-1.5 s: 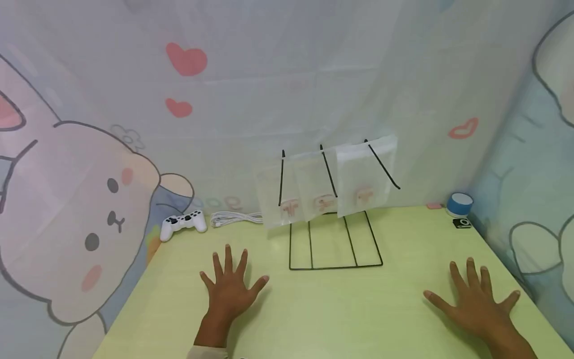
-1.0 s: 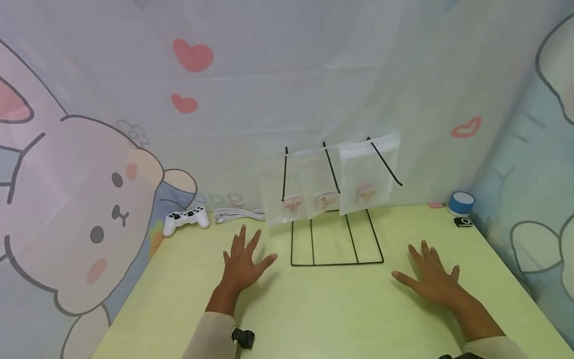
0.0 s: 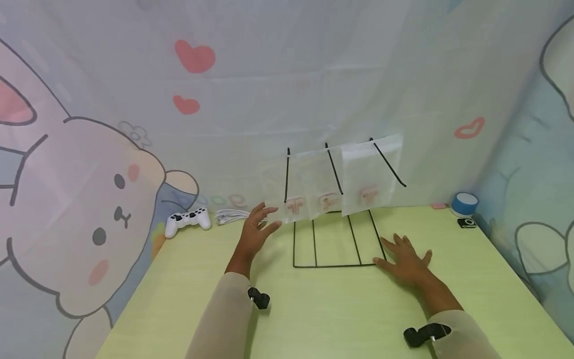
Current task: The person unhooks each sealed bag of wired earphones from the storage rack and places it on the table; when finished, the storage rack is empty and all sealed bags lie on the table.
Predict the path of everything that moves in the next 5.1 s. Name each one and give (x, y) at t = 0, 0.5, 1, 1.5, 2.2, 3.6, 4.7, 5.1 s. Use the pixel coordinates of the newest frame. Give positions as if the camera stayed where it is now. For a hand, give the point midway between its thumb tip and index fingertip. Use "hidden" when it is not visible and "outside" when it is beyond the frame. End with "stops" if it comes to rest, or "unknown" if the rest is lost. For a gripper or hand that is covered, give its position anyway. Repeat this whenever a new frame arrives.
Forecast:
clear bag of pink earphones: (284, 190) (285, 191) (283, 193) (283, 202) (278, 215) (280, 238) (268, 244) (270, 249)
left hand: (277, 213) (285, 209) (284, 206) (279, 213) (273, 223) (267, 253) (256, 251) (259, 247)

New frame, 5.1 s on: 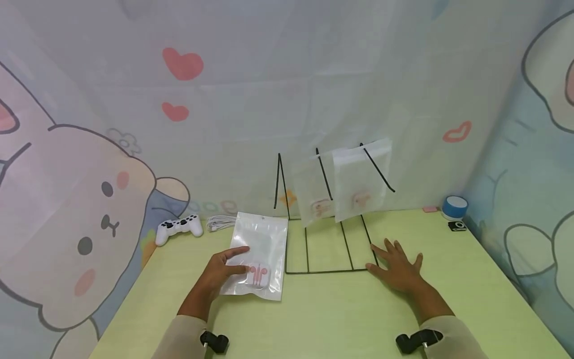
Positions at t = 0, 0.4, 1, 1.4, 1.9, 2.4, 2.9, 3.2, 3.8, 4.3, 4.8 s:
clear bag of pink earphones: (257, 255) (253, 257) (252, 259) (242, 265) stops
left hand: (251, 253) (249, 255) (249, 259) (247, 260) (261, 246) (280, 231) (297, 217) (303, 211) (314, 200) (318, 202) (314, 207)

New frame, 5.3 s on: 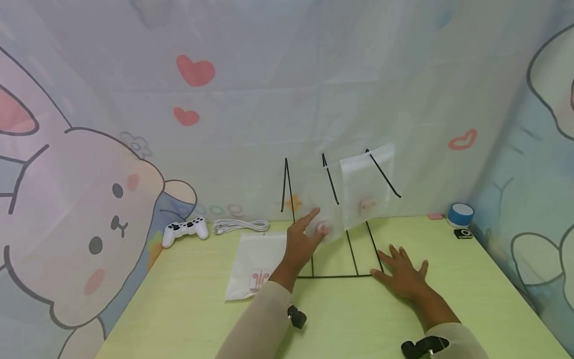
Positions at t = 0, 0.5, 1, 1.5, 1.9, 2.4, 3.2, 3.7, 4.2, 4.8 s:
clear bag of pink earphones: (321, 204) (322, 210) (322, 219) (325, 228) (328, 236) (331, 242) (334, 251) (319, 261) (290, 260) (256, 260)
left hand: (319, 216) (317, 220) (315, 227) (316, 237) (318, 244) (320, 251) (319, 263) (305, 265) (276, 257) (244, 253)

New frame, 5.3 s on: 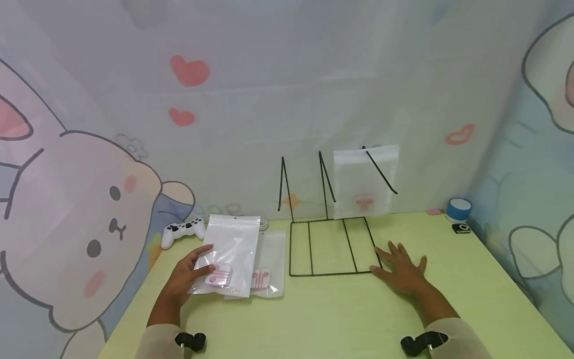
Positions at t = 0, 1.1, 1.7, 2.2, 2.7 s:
clear bag of pink earphones: (229, 255) (202, 269) stops
left hand: (218, 251) (195, 264) (193, 268) (189, 269) (199, 260)

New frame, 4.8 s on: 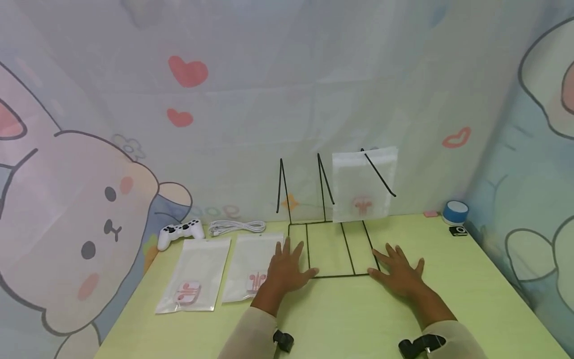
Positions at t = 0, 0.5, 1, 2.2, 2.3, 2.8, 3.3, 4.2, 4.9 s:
left hand: (307, 250) (318, 255) stops

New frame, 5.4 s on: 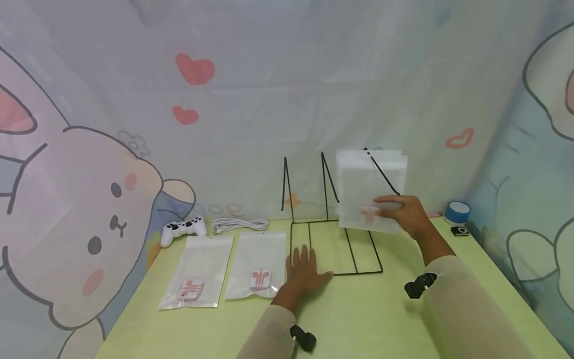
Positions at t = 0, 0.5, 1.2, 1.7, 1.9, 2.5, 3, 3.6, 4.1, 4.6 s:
wide white bag of pink earphones: (372, 193) (380, 197) (386, 200) (392, 206) (395, 207) (401, 215) (404, 221) (405, 226) (407, 230) (407, 237)
right hand: (369, 206) (378, 209) (387, 210) (393, 214) (397, 215) (402, 223) (405, 228) (408, 235) (411, 240) (410, 245)

